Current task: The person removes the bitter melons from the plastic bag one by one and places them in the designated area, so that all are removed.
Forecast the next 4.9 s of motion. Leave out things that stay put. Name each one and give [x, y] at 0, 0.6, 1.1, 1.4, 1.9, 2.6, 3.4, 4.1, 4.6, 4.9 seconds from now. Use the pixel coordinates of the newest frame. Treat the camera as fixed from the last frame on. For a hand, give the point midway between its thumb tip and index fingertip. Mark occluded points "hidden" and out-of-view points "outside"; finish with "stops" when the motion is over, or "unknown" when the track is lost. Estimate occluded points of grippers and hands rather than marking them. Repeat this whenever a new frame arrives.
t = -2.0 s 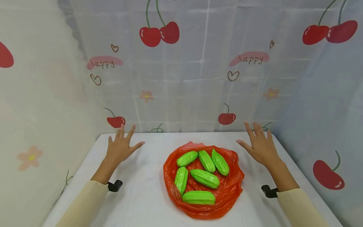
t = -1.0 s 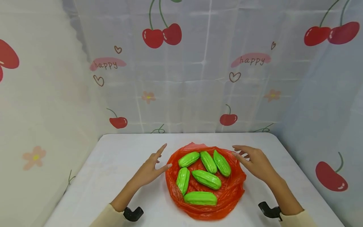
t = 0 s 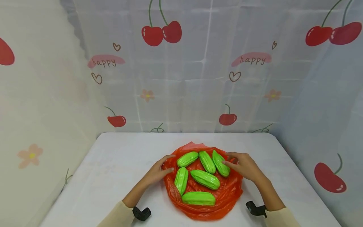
green bitter melon: [221, 163] [221, 163] [221, 163] [220, 162] [221, 161] [222, 157] [229, 151] [237, 148] [242, 146] [244, 145]
right hand: [225, 160] [223, 162] [221, 164] [220, 164] [223, 164] [224, 159] [232, 154] [241, 150] [245, 149] [247, 147]

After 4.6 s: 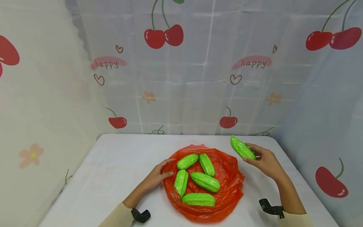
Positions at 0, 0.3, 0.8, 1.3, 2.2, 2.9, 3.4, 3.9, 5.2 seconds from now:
green bitter melon: [242, 149] [244, 148] [248, 150] [252, 150] [257, 154] [256, 158] [255, 159] [256, 158] [258, 161]
right hand: [246, 152] [248, 150] [251, 152] [254, 153] [261, 158] [260, 161] [259, 161] [260, 161] [265, 151]

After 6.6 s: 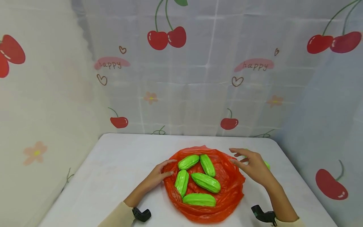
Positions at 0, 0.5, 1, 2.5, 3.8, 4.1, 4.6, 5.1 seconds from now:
green bitter melon: [206, 182] [206, 182] [206, 182] [206, 182] [206, 182] [207, 181] [209, 179] [211, 176]
right hand: [232, 156] [223, 165] [217, 170] [212, 181] [212, 182] [213, 182] [215, 179] [217, 176]

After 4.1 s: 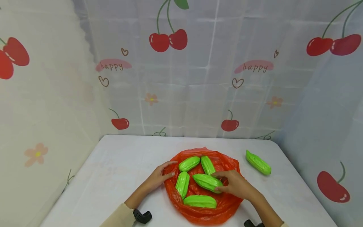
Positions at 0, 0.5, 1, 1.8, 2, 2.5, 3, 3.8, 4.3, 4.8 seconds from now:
green bitter melon: [208, 183] [209, 180] [212, 177] [215, 172] [216, 171] [226, 167] [235, 168] [248, 172] [257, 175] [265, 179]
right hand: [213, 184] [216, 181] [218, 178] [219, 174] [221, 172] [232, 169] [241, 170] [255, 175] [264, 179] [272, 183]

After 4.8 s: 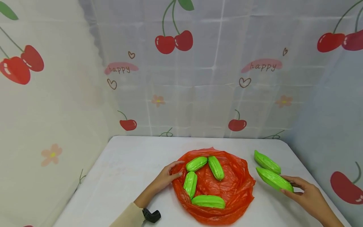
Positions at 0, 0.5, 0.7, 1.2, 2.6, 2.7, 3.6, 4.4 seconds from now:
green bitter melon: [275, 180] [278, 183] stops
right hand: [282, 184] [285, 186] [286, 187] [286, 186] [290, 184] [288, 184] [260, 183] [237, 186]

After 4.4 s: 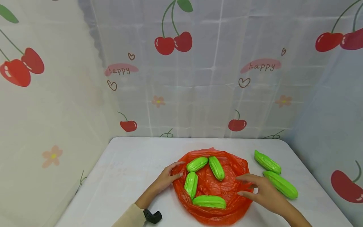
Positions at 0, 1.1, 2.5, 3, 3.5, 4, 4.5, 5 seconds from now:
green bitter melon: [209, 202] [209, 202] [209, 202] [209, 202] [209, 200] [210, 198] [213, 194] [218, 191]
right hand: [237, 186] [213, 195] [211, 202] [212, 202] [212, 200] [214, 197] [217, 193] [223, 190]

